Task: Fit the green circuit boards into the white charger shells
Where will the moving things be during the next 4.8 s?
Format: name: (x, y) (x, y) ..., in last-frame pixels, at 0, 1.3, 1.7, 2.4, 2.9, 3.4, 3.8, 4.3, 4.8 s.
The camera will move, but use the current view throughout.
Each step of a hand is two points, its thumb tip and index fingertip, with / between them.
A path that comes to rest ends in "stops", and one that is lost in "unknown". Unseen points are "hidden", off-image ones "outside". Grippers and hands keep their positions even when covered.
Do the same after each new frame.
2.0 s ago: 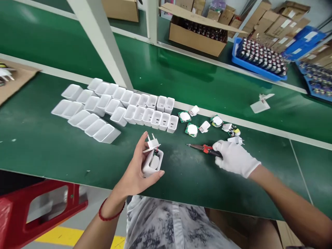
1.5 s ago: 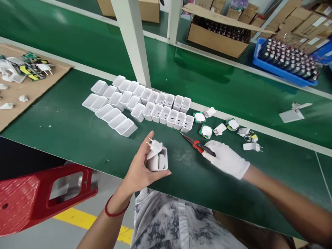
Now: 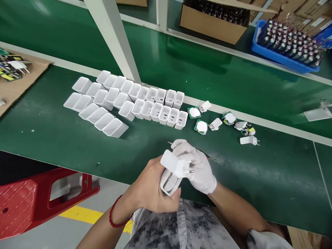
white charger shell: (170, 182) (177, 155) (186, 155) (187, 155) (186, 153) (184, 154) (186, 154) (185, 154) (184, 149)
green circuit board with white plug cap: (172, 176) (211, 139) (219, 155) (201, 155) (201, 150) (198, 153) (199, 155) (202, 154) (196, 147)
left hand: (174, 187)/(179, 173) (185, 162)/(178, 140) (191, 166)/(188, 143) (189, 164)/(193, 139) (188, 163)/(192, 138) (186, 164)/(190, 139) stops
right hand: (182, 176)/(174, 170) (202, 149)/(195, 136) (227, 174)/(221, 129) (203, 180)/(205, 142) (202, 177)/(206, 142) (202, 172)/(202, 147) (206, 174)/(207, 150) (206, 173)/(205, 148) (194, 168)/(199, 144)

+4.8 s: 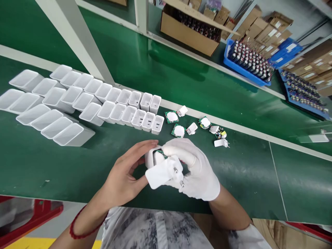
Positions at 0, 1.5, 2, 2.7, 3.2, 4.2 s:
white charger shell: (153, 159) (200, 147) (213, 149) (198, 149) (204, 152) (213, 94)
green circuit board with white plug cap: (160, 158) (202, 145) (220, 149) (196, 144) (210, 140) (217, 88)
left hand: (156, 173)/(159, 147) (172, 183)/(176, 167) (165, 175)/(172, 165) (167, 173)/(174, 164) (169, 175)/(174, 164) (168, 177)/(174, 169)
right hand: (158, 182)/(160, 155) (202, 149)/(201, 141) (209, 153)/(212, 145) (202, 154)/(207, 143) (216, 147)/(208, 142) (214, 92)/(221, 84)

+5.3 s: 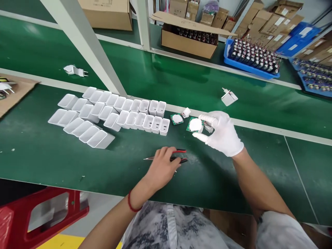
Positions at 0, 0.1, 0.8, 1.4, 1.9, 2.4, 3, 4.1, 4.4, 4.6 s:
red-handled pliers: (171, 156) (184, 155) (192, 153) stops
white charger shell: (164, 127) (164, 127) (166, 124) (165, 150) (162, 152) (163, 153) (174, 154) (145, 149) stops
green circuit board with white plug cap: (195, 125) (197, 123) (187, 133) (169, 145) (165, 151) (167, 152) (177, 148) (146, 142) (139, 146) (140, 146)
left hand: (178, 161)/(179, 159) (192, 159)/(193, 159) (163, 132)/(165, 127) (167, 157)/(165, 140) (164, 159)/(166, 139) (164, 159)/(167, 140) (175, 160)/(175, 145) (171, 195)/(175, 193) (143, 171)/(144, 177) (142, 163)/(139, 155)
right hand: (194, 132)/(197, 118) (196, 132)/(201, 114) (192, 141)/(189, 120) (177, 158)/(172, 133) (169, 166)/(163, 146) (168, 164)/(165, 151) (177, 164)/(172, 148) (150, 151)/(143, 143) (151, 154)/(144, 145) (152, 155)/(147, 147)

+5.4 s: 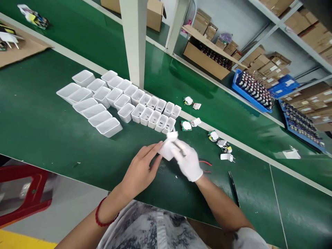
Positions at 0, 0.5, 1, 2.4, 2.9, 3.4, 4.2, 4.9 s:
white charger shell: (167, 150) (193, 153) (227, 123) (298, 161) stops
green circuit board with white plug cap: (171, 141) (194, 141) (234, 120) (308, 160) stops
white charger shell: (169, 125) (169, 125) (169, 125) (162, 154) (160, 156) (162, 156) (165, 157) (166, 159)
green circuit board with white plug cap: (188, 101) (188, 101) (188, 101) (201, 136) (166, 155) (169, 156) (171, 157) (171, 158)
left hand: (160, 156)/(163, 144) (182, 164)/(185, 154) (178, 156)/(182, 151) (166, 160)/(162, 144) (163, 164)/(162, 146) (166, 164)/(168, 143) (168, 164)/(172, 145) (170, 167)/(173, 146)
right hand: (172, 148)/(169, 140) (213, 144)/(202, 146) (237, 119)/(239, 117) (211, 134)/(192, 136) (171, 160)/(171, 156) (175, 160)/(172, 154) (176, 160)/(174, 156) (177, 162)/(176, 161)

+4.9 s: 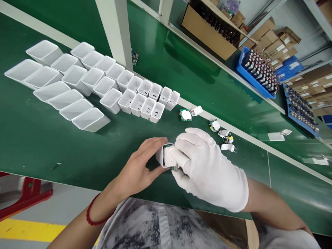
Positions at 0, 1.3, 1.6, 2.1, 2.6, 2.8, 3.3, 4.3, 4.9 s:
white charger shell: (163, 156) (136, 150) (128, 151) (132, 152) (183, 146) (225, 138) (243, 106) (259, 120) (259, 120)
green circuit board with white plug cap: (170, 156) (146, 150) (130, 149) (131, 149) (195, 133) (236, 128) (256, 101) (267, 115) (267, 115)
white charger shell: hidden hidden hidden hidden (44, 121) (44, 121) (44, 121) (163, 136) (168, 163)
green circuit board with white plug cap: (134, 57) (134, 57) (134, 57) (134, 57) (134, 57) (134, 57) (134, 57) (249, 93) (180, 160)
left hand: (168, 165)/(172, 141) (118, 171)/(112, 150) (130, 161)/(130, 143) (133, 151)/(139, 143) (157, 157)/(164, 144) (172, 162)/(179, 158) (185, 177)/(189, 173) (162, 145)/(162, 145) (168, 164)/(167, 146)
right hand: (177, 161)/(175, 159) (150, 157)/(143, 146) (145, 155)/(141, 144) (145, 158)/(140, 143) (184, 141)/(178, 132) (222, 134)/(213, 128) (236, 109)/(237, 103) (219, 102)/(237, 82) (179, 174)/(196, 132)

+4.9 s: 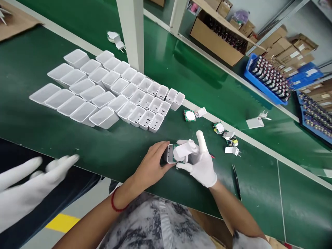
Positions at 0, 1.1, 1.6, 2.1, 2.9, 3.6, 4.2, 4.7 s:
white charger shell: (170, 154) (167, 147) (170, 149) (170, 150) (168, 155) (146, 155) (120, 154) (140, 149)
green circuit board with white plug cap: (182, 155) (181, 159) (181, 159) (182, 161) (180, 162) (159, 150) (154, 147) (156, 149)
left hand: (171, 160)/(170, 143) (170, 157)/(176, 143) (172, 158)/(178, 142) (172, 159)/(179, 145) (172, 162)/(178, 147) (153, 160)/(158, 147) (115, 166)/(113, 153) (143, 154)/(145, 143)
right hand: (180, 167)/(198, 130) (178, 165)/(192, 137) (177, 168)/(193, 138) (179, 167)/(191, 140) (175, 171)/(183, 139) (160, 161)/(156, 148) (151, 160)/(143, 148) (151, 159)/(147, 145)

